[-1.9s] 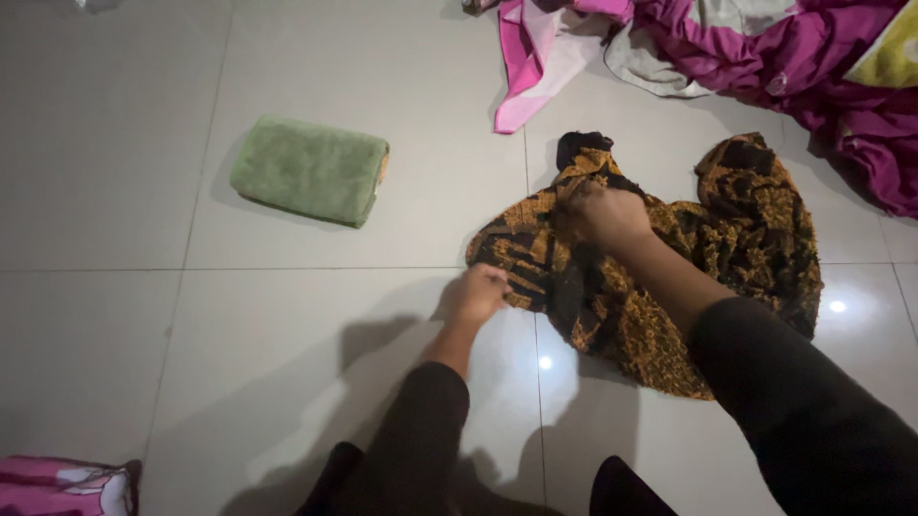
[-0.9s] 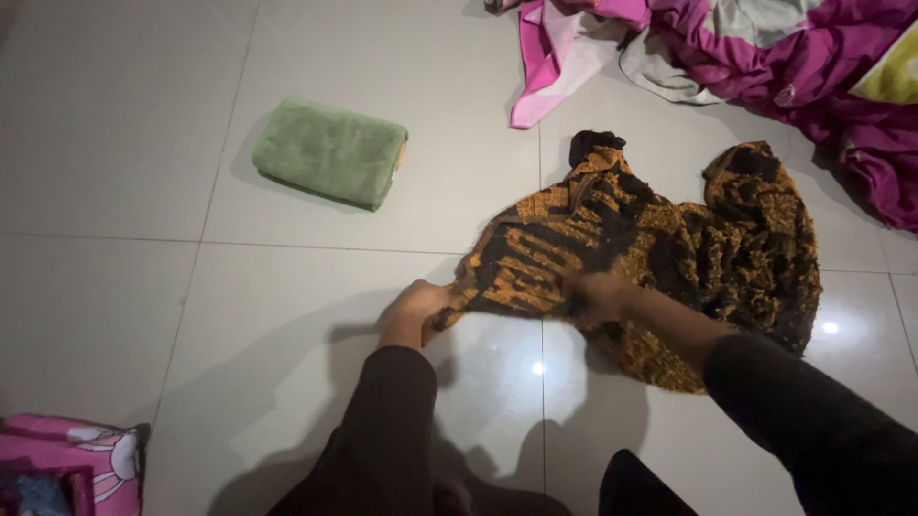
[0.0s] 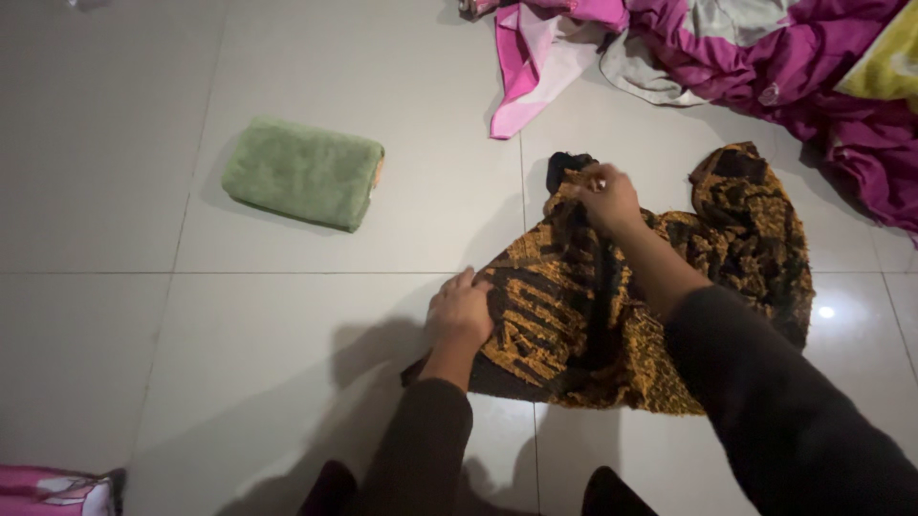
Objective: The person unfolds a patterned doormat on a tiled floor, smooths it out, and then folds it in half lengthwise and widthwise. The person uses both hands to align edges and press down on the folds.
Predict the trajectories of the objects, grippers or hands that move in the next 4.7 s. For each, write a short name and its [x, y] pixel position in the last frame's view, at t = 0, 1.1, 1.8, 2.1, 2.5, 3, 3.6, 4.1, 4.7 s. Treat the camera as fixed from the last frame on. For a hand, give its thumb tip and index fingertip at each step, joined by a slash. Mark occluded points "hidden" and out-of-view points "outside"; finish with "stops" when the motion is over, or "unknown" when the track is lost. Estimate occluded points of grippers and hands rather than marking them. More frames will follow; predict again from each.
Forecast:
brown and orange Hello Kitty mat: [638, 294] [596, 296] [592, 288] [600, 285] [605, 285] [602, 281] [598, 269] [597, 267] [603, 280]
left hand: [476, 312]/[491, 284] [415, 307]/[411, 291] [405, 310]/[400, 287] [407, 299]/[401, 276] [459, 313]/[441, 273] [452, 321]/[440, 278] [450, 325]/[437, 277] [449, 330]/[439, 279] [460, 320]/[432, 316]
right hand: [575, 190]/[588, 177] [539, 166]/[553, 162] [567, 165]/[569, 160] [579, 196]/[591, 193] [570, 232]/[574, 230] [588, 182]/[612, 171] [610, 205]/[640, 206] [606, 193]/[628, 146] [544, 236]/[547, 231]

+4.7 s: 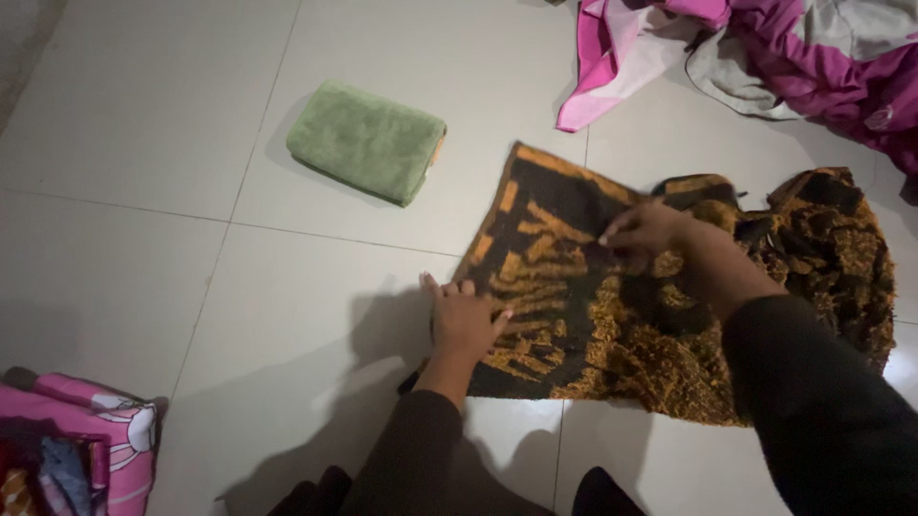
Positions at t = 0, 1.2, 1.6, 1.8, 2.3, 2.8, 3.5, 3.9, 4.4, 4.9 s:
brown and orange Hello Kitty mat: [663, 301] [652, 272] [653, 282] [646, 282] [649, 288] [641, 293] [633, 289] [629, 300] [641, 314] [654, 309]
left hand: [506, 317]/[478, 308] [492, 329]/[475, 272] [478, 348]/[470, 276] [479, 350]/[464, 274] [495, 318]/[462, 266] [490, 307]/[451, 259] [466, 312]/[447, 281] [449, 349]/[424, 318] [476, 424]/[449, 402] [478, 414]/[480, 410]
right hand: [605, 245]/[607, 240] [475, 207]/[497, 162] [470, 194]/[497, 155] [460, 197]/[479, 151] [572, 203]/[586, 166] [598, 235]/[627, 196] [529, 287]/[535, 259] [505, 353]/[496, 311] [517, 331]/[531, 310] [552, 415]/[543, 426]

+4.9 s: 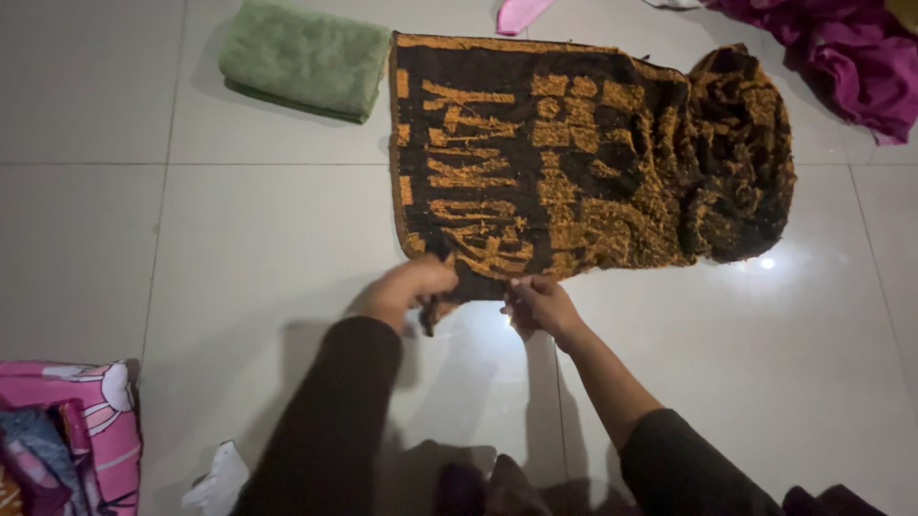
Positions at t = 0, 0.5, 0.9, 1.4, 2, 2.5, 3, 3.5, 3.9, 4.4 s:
brown and orange Hello Kitty mat: [588, 165] [612, 162] [588, 179] [578, 178] [589, 186] [596, 189] [592, 198] [599, 201] [595, 198] [595, 192]
left hand: [449, 281]/[450, 283] [422, 297]/[418, 303] [476, 283]/[458, 243] [468, 315]/[445, 260] [491, 305]/[481, 257] [525, 368]/[521, 297] [515, 367]/[514, 298] [494, 330]/[504, 280] [436, 317]/[431, 262] [450, 299]/[452, 255]
right hand: [513, 278]/[507, 293] [518, 259]/[505, 260] [502, 303]/[489, 294] [585, 291]/[558, 284] [575, 346]/[564, 345] [616, 289]/[589, 279] [711, 314]/[708, 311] [620, 283]/[637, 264] [451, 388]/[453, 336] [439, 358]/[434, 349]

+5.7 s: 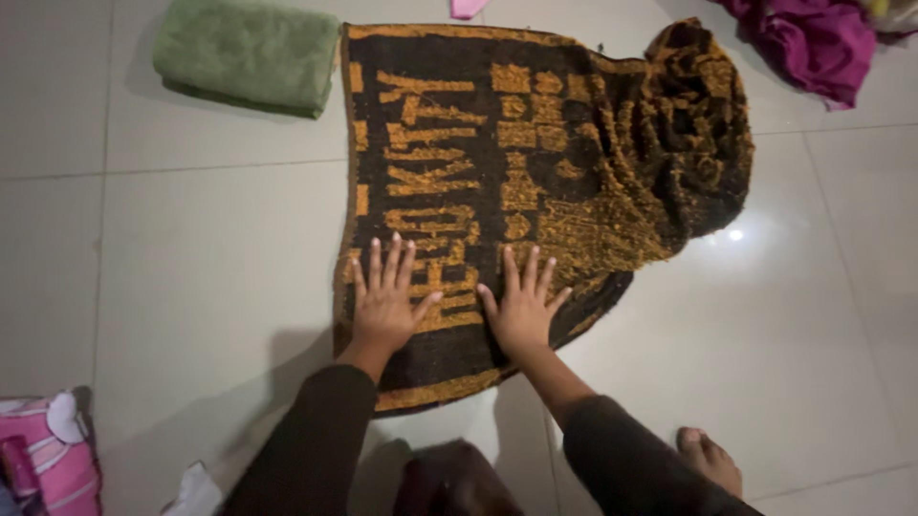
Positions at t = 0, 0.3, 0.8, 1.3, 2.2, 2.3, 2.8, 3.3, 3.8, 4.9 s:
brown and orange Hello Kitty mat: [534, 193] [518, 212] [570, 217] [591, 201] [591, 211] [592, 213] [576, 214] [577, 218] [578, 224] [609, 242]
left hand: [439, 288]/[409, 236] [432, 280]/[389, 246] [603, 256]/[575, 223] [660, 225]/[637, 212] [623, 321]/[619, 301] [625, 315]/[621, 300] [650, 329]/[638, 328] [627, 373]/[615, 360] [659, 298]/[652, 297] [713, 320]/[700, 272]
right hand: [479, 290]/[508, 249] [503, 307]/[500, 272] [647, 262]/[660, 254] [674, 230]/[678, 226] [696, 164]/[691, 163] [687, 234]/[694, 246] [649, 203]/[630, 214] [805, 124]/[783, 138] [779, 189]/[786, 205] [889, 209]/[851, 210]

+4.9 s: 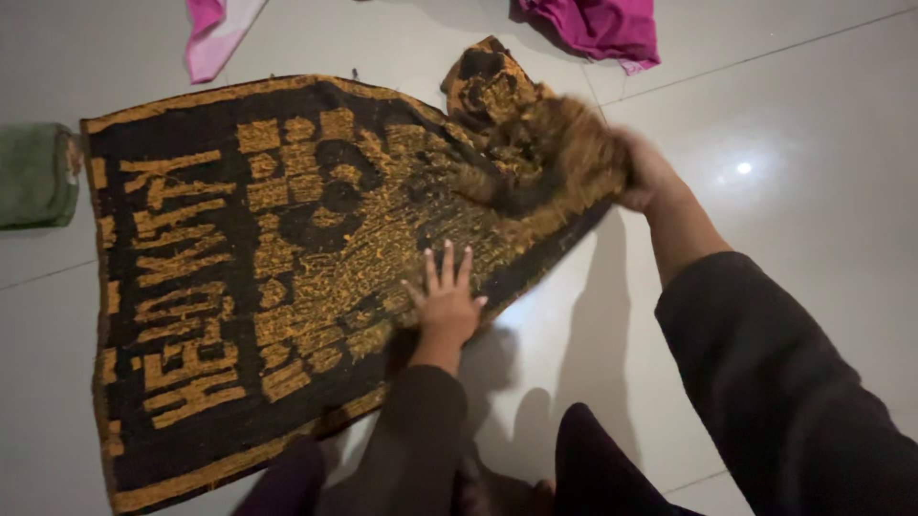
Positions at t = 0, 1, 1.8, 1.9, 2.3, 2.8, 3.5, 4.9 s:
brown and orange Hello Kitty mat: [351, 251] [375, 248] [405, 223] [401, 221] [397, 235] [420, 237] [350, 259] [341, 226]
left hand: [488, 290]/[467, 246] [498, 340]/[465, 251] [487, 357]/[476, 262] [490, 348]/[473, 259] [461, 288]/[421, 234] [315, 324]/[247, 322] [201, 412]/[131, 410] [196, 215]/[161, 191]
right hand: [609, 128]/[585, 137] [708, 174]/[751, 165] [534, 42]/outside [518, 62]/outside [529, 174]/[546, 128] [390, 220]/[393, 187] [327, 493]/[270, 471] [214, 166]/[233, 113]

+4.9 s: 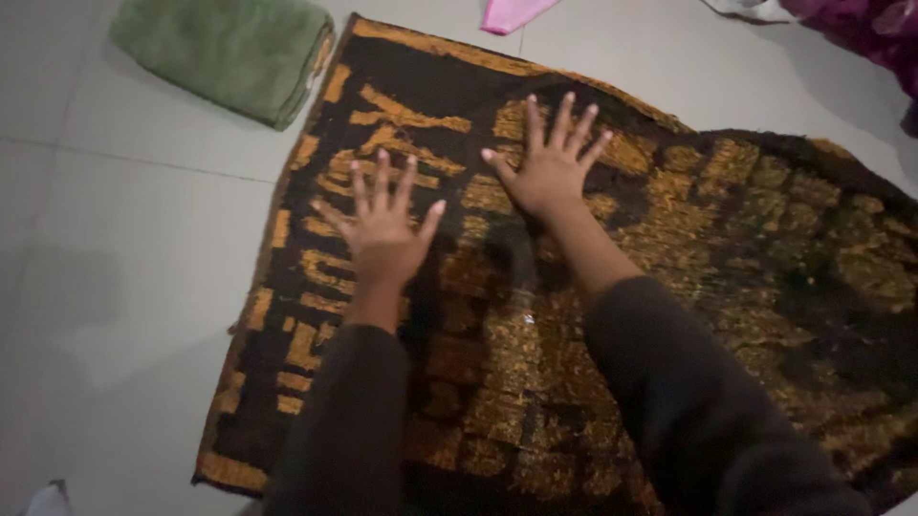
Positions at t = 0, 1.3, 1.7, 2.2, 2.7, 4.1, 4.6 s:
brown and orange Hello Kitty mat: [602, 294] [655, 361] [652, 356] [660, 379] [768, 462] [653, 373] [771, 441]
left hand: [439, 205]/[410, 158] outside/[859, 508] outside outside outside outside [807, 439]/[818, 376]
right hand: [483, 155]/[529, 97] outside outside outside outside outside outside

